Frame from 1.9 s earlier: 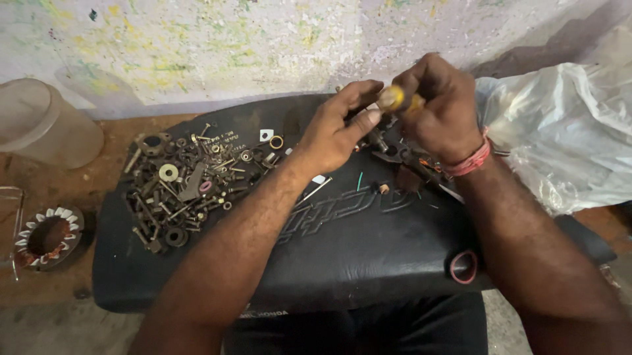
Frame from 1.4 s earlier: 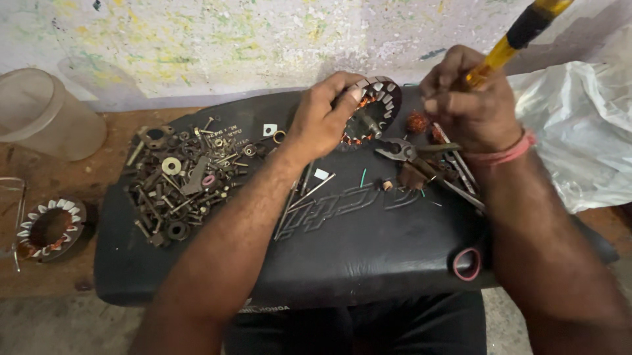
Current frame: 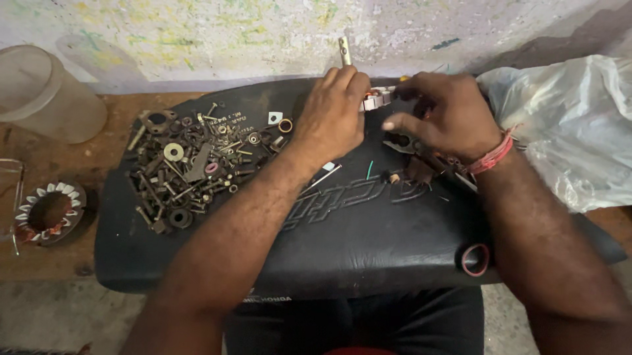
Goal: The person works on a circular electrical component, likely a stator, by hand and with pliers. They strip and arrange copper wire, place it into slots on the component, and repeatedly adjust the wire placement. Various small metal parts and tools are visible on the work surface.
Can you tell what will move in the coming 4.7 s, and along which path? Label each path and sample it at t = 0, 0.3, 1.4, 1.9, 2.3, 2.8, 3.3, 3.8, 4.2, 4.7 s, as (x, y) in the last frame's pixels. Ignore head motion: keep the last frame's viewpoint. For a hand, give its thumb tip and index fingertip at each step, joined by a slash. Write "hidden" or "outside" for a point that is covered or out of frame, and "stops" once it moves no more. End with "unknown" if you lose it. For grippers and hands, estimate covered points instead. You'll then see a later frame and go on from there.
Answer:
copper-wound stator with steel shaft: (369, 99) (368, 98) (363, 119) (362, 118) (348, 105) stops
left hand: (357, 111)/(363, 86) (358, 107)/(360, 89) (363, 89)/(345, 74) (361, 88)/(352, 89) (346, 79)/(342, 73) stops
right hand: (391, 127)/(404, 93) (398, 110)/(400, 96) (401, 106)/(406, 113) (403, 126)/(404, 101) (391, 132)/(396, 125) (429, 72)/(416, 89) (379, 145)/(387, 131) (412, 65)/(409, 78) (377, 139)/(388, 128) (412, 71)/(410, 87)

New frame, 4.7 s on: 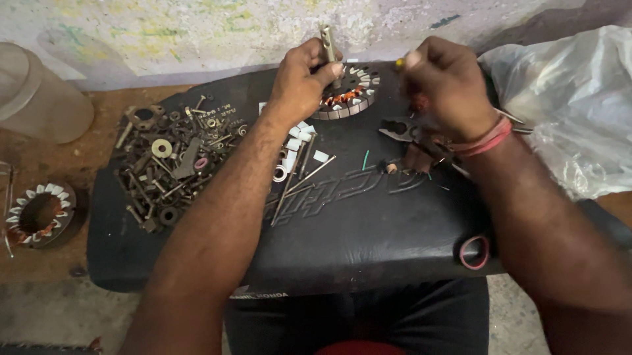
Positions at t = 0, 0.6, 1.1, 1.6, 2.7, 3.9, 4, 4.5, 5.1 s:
right hand: (405, 55)/(405, 73) (396, 80)/(385, 71) (374, 135)/(382, 115) (411, 60)/(405, 74) (389, 59)/(387, 66) (387, 122)/(391, 106) (386, 126)/(390, 108) (405, 56)/(395, 70) (382, 131)/(388, 118)

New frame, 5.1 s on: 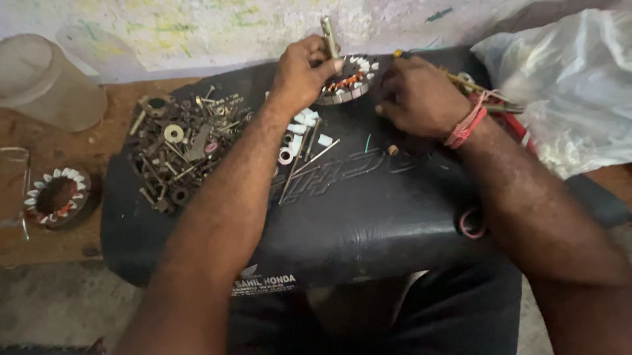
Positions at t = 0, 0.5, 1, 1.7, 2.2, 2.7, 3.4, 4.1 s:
left hand: (339, 65)/(336, 54) (343, 61)/(338, 52) (340, 61)/(335, 50) (340, 61)/(335, 51) (340, 61)/(333, 51) (342, 68)/(326, 38) (343, 71)/(328, 48) (345, 66)/(329, 44)
right hand: (381, 111)/(387, 99) (418, 24)/(399, 34) (372, 90)/(377, 87) (376, 106)/(380, 97) (404, 71)/(387, 84) (407, 81)/(414, 54) (403, 37)/(390, 52) (390, 81)/(390, 97)

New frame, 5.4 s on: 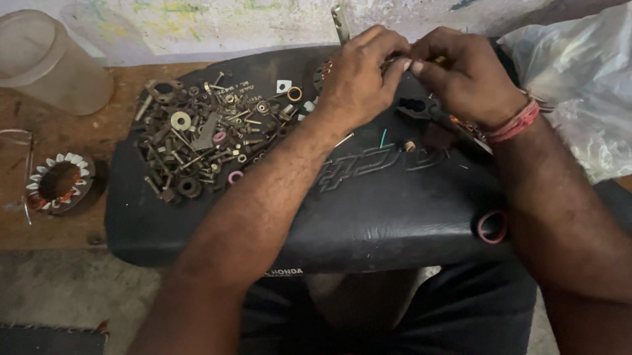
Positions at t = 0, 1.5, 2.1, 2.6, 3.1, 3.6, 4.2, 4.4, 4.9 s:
copper-wound stator with steel shaft: (331, 71) (328, 72) (328, 74) (330, 68) (345, 71) (338, 75) (341, 78) (341, 78) (358, 81)
small bunch of thin copper wire: (411, 61) (398, 49) (387, 61) (383, 48) (389, 38) hidden hidden hidden (405, 49)
left hand: (408, 60)/(406, 49) (416, 69)/(411, 27) (404, 76)/(397, 5) (396, 60)/(399, 37) (386, 48)/(381, 45) (411, 56)/(408, 38) (397, 49)/(393, 22) (392, 53)/(391, 24) (395, 55)/(402, 50)
right hand: (413, 69)/(413, 61) (408, 62)/(406, 50) (412, 86)/(395, 62) (425, 55)/(424, 33) (383, 98)/(393, 27) (417, 54)/(420, 36) (408, 73)/(408, 35) (403, 68)/(404, 27) (412, 48)/(419, 53)

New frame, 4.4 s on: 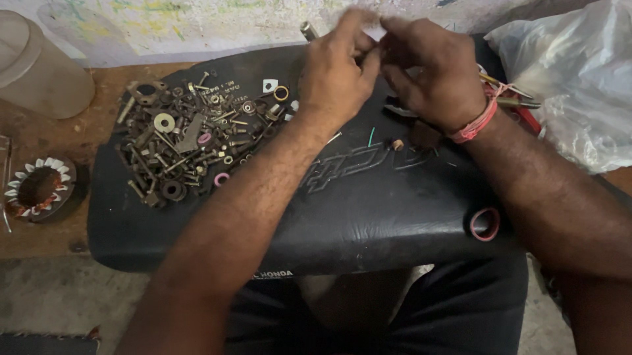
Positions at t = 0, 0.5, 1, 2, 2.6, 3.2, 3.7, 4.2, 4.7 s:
copper-wound stator with steel shaft: (326, 77) (343, 80) (320, 76) (320, 75) (321, 74) (317, 72) (315, 77) stops
small bunch of thin copper wire: hidden (389, 46) (388, 55) (392, 55) (393, 47) (388, 50) (386, 53) (389, 57) (402, 60)
left hand: (376, 51)/(374, 21) (379, 53)/(386, 47) (391, 63)/(380, 59) (392, 60)/(387, 53) (379, 53)/(379, 49) (376, 53)/(379, 19) (384, 50)/(380, 47) (386, 54)/(382, 54) (395, 74)/(394, 60)
right hand: (387, 66)/(386, 24) (396, 45)/(403, 50) (392, 52)/(398, 48) (395, 47)/(398, 65) (398, 50)/(399, 46) (400, 51)/(402, 34) (398, 51)/(396, 41) (394, 70)/(394, 50) (401, 61)/(407, 57)

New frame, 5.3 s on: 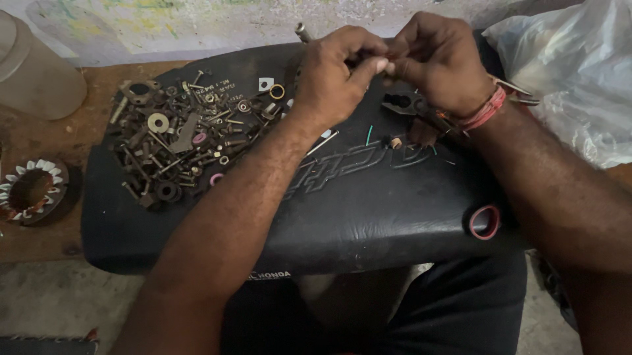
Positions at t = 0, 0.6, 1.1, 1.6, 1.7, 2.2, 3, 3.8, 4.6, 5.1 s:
copper-wound stator with steel shaft: (314, 77) (315, 75) (316, 73) (346, 67) (347, 66) (345, 61) (351, 59) stops
small bunch of thin copper wire: (388, 60) (382, 43) hidden hidden hidden hidden hidden hidden hidden hidden
left hand: (385, 59)/(381, 52) (380, 51)/(378, 48) (368, 53)/(387, 6) (337, 41)/(327, 36) (340, 37)/(331, 37) (344, 29)/(346, 28) (345, 29)/(344, 28) stops
right hand: (381, 64)/(390, 52) (379, 63)/(392, 52) (383, 60)/(389, 55) (393, 48)/(398, 46) (395, 51)/(397, 47) (396, 70)/(389, 71) (397, 55)/(402, 44) (385, 105)/(384, 102) (381, 97)/(383, 83) (413, 29)/(396, 26)

